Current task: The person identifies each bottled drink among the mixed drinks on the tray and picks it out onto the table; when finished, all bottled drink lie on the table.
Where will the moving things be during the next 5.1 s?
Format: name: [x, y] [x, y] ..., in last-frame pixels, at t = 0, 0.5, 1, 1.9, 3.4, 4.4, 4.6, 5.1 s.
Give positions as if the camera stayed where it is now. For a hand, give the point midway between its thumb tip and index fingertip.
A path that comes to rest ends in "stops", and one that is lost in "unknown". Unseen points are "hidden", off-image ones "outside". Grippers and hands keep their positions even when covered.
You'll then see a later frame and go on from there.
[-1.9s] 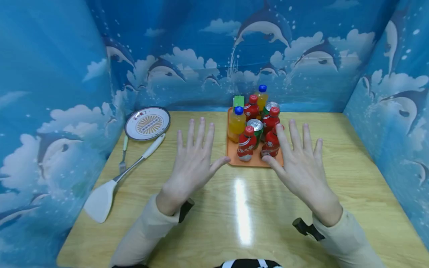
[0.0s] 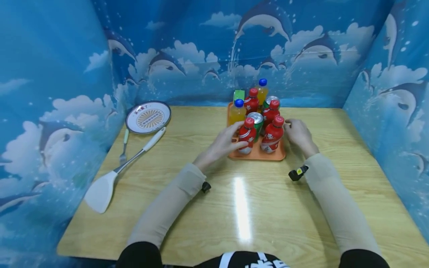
red drink bottle with red cap: [247, 136] [247, 136] [246, 136] [219, 110] [193, 92] [189, 95] stops
left hand: [247, 133] [247, 133] [246, 132] [218, 103] [191, 89] [186, 92] [185, 85] [215, 88]
right hand: [286, 122] [281, 130] stops

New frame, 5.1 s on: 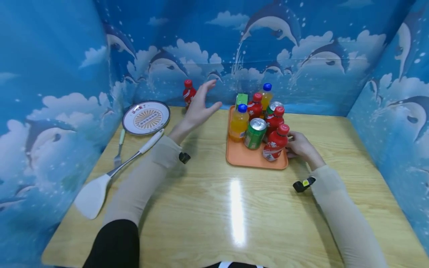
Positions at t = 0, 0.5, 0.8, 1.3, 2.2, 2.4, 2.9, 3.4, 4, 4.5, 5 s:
orange soda bottle with blue cap: [239, 123] [239, 123] [239, 123] [240, 122] [239, 123] [238, 122] [233, 112] [220, 100] [214, 95] [213, 97] [213, 99]
left hand: [218, 91] [239, 114] [240, 118] [240, 120] [241, 120] [241, 118] [234, 108] [220, 96] [212, 91] [212, 93] [212, 95]

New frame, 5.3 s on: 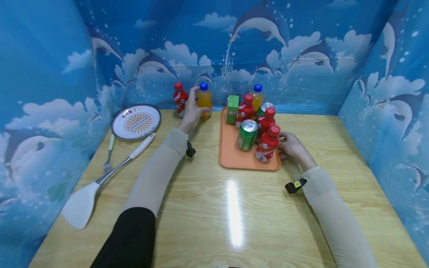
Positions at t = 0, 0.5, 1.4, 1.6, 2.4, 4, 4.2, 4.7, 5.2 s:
orange soda bottle with blue cap: [204, 100] [203, 101] [197, 107] stops
red drink bottle with red cap: [267, 144] [267, 144] [267, 144] [267, 144] [267, 144] [274, 145] [270, 141] [263, 135] [250, 128]
left hand: [203, 97] [202, 96] [225, 87] [242, 98] unknown

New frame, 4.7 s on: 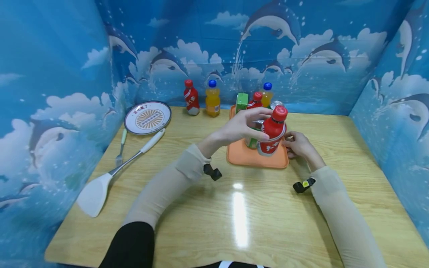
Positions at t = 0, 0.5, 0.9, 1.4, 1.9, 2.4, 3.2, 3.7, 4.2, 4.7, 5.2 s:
red drink bottle with red cap: [272, 132] [259, 124] [237, 110] [210, 104] [191, 103] [187, 108] stops
left hand: [273, 124] [258, 116] [236, 102] [208, 97] [188, 98] [183, 100] [184, 102] [179, 91] [224, 82] [269, 106] [276, 118]

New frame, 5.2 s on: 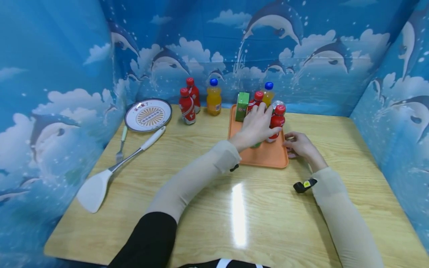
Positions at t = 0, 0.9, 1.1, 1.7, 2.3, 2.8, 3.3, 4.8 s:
red drink bottle with red cap: [276, 123] [277, 123] [278, 124] [282, 121] [288, 116] [288, 113] [283, 114] [234, 103]
left hand: [277, 117] [276, 121] [277, 122] [284, 117] [291, 112] [290, 107] [282, 105] [231, 96]

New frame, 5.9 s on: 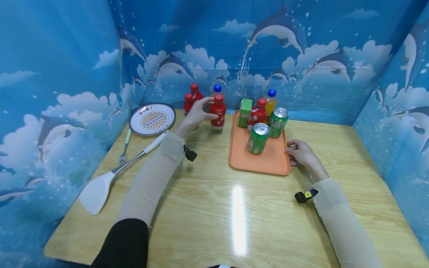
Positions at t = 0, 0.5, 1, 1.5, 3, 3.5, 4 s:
left hand: [216, 107] [215, 108] [213, 108] [213, 106] [256, 106] [258, 110] [260, 112]

